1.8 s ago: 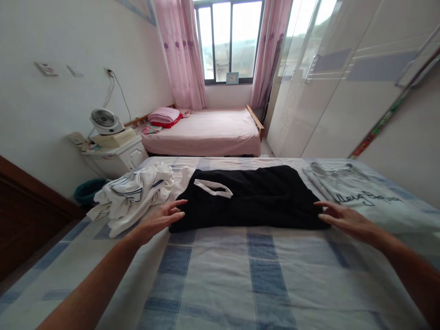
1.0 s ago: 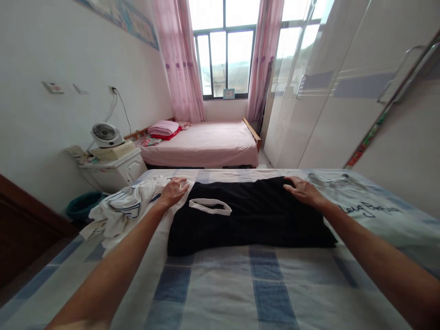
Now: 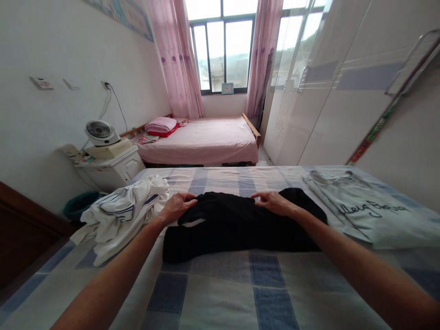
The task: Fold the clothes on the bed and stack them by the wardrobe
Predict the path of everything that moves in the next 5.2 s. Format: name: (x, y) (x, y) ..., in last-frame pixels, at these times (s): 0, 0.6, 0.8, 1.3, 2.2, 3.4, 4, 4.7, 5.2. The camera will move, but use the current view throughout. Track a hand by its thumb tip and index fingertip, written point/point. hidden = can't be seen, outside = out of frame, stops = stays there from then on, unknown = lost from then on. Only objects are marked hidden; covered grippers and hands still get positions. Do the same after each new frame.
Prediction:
black polo shirt with white collar: (241, 225) (241, 208) (239, 206) (247, 212) (247, 206) (244, 219) (244, 219) (248, 221) (246, 215)
left hand: (198, 199)/(199, 200) (180, 168)/(185, 164) (191, 162)/(190, 152) (180, 243)/(187, 224) (160, 234)/(174, 225) (193, 201)/(191, 193) stops
right hand: (257, 201)/(253, 199) (263, 156)/(260, 155) (250, 154)/(249, 146) (306, 207)/(304, 193) (335, 227)/(323, 222) (274, 204)/(272, 194) (296, 199)/(291, 200) (287, 193)/(286, 197) (306, 174)/(304, 176)

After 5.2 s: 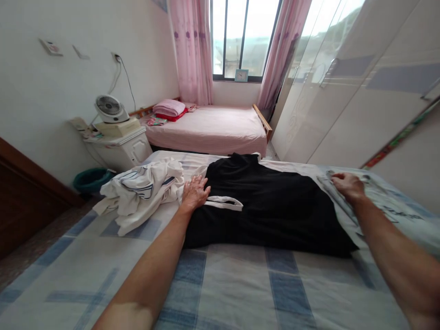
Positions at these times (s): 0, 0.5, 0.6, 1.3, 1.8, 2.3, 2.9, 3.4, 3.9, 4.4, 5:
left hand: (209, 187)/(207, 179) (209, 187)/(207, 180) (209, 185)/(208, 180) (221, 203)/(221, 197) (210, 203)/(208, 202) (206, 204)/(198, 195) (205, 211)/(197, 218) (203, 211)/(200, 216) (205, 204)/(201, 200) (203, 207)/(201, 195) (201, 210)/(210, 197)
right hand: (327, 173)/(323, 175) (324, 208)/(319, 204) (330, 213)/(324, 213) (316, 215)/(315, 217) (313, 221)/(312, 221) (314, 226)/(312, 214) (323, 228)/(317, 221) (322, 228)/(316, 223) (321, 225)/(316, 218) (278, 216)/(277, 217) (283, 211)/(283, 212)

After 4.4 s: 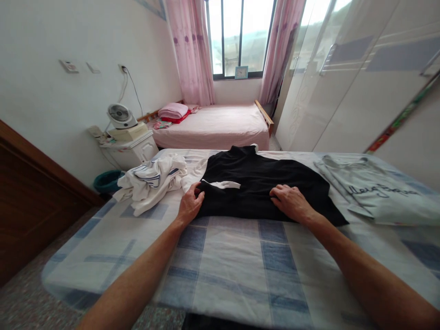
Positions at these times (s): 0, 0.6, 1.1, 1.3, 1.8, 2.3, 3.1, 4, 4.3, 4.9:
black polo shirt with white collar: (256, 187) (257, 186) (260, 185) (260, 186) (260, 186) (262, 188) (259, 188) (256, 197) (257, 199) (256, 194)
left hand: (204, 192)/(201, 182) (201, 194)/(209, 183) (202, 194)/(206, 184) (203, 194)/(206, 184) (206, 183)/(206, 173) (202, 182)/(206, 179) (220, 199)/(223, 188) (214, 157)/(215, 158) (222, 156)/(220, 154) (211, 161)/(215, 160)
right hand: (272, 197)/(271, 198) (276, 192)/(276, 194) (251, 212)/(244, 197) (250, 197)/(247, 192) (236, 181)/(236, 184) (239, 189)/(237, 187) (241, 202)/(232, 207) (298, 159)/(295, 158) (281, 160)/(281, 159) (297, 166)/(293, 164)

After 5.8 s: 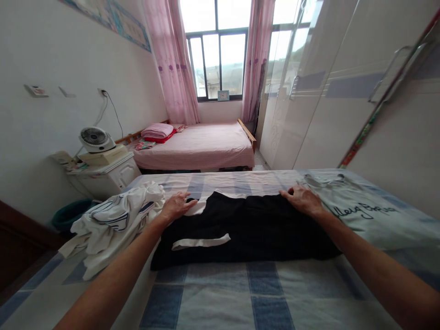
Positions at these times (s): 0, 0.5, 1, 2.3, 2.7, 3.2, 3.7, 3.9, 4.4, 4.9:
left hand: (195, 199)/(192, 195) (186, 203)/(188, 203) (209, 207)/(210, 206) (206, 212)/(211, 206) (207, 213)/(208, 204) stops
right hand: (282, 190)/(288, 193) (300, 192)/(301, 196) (246, 197)/(248, 197) (260, 200)/(258, 196) (306, 201)/(307, 199) (299, 200)/(299, 195) (300, 202)/(297, 193) (305, 198)/(304, 193) (305, 191)/(304, 193) (298, 194)/(300, 195)

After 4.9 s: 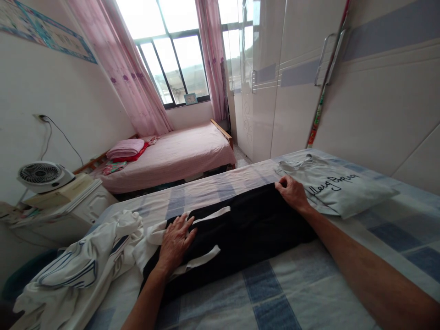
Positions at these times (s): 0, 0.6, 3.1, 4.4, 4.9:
black polo shirt with white collar: (234, 232) (238, 234) (274, 221) (269, 219) (274, 208)
left hand: (194, 230)/(193, 218) (196, 229)/(194, 217) (263, 190)/(254, 181) (246, 214)/(246, 213) (239, 217)/(222, 200)
right hand: (277, 183)/(278, 184) (275, 196)/(273, 197) unknown

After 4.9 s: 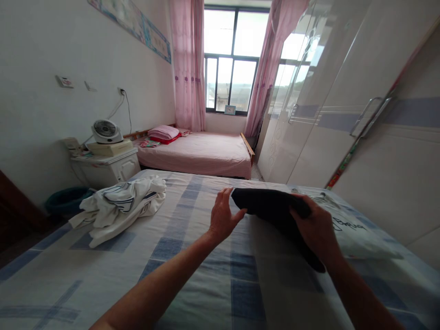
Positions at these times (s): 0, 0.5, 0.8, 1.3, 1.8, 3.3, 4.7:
black polo shirt with white collar: (275, 213) (264, 209) (239, 166) (230, 221) (229, 222) (229, 223) (226, 218)
left hand: (246, 208)/(237, 192) (225, 177)/(223, 176) (216, 146)/(218, 142) (196, 224)/(201, 221) (204, 221)/(209, 213) (216, 230)/(216, 216) (210, 221)/(210, 210)
right hand: (291, 207)/(287, 197) (272, 174)/(270, 175) (265, 159)/(262, 154) (271, 233)/(261, 227) (262, 222)/(256, 220) (229, 260)/(222, 264) (239, 234)/(238, 221)

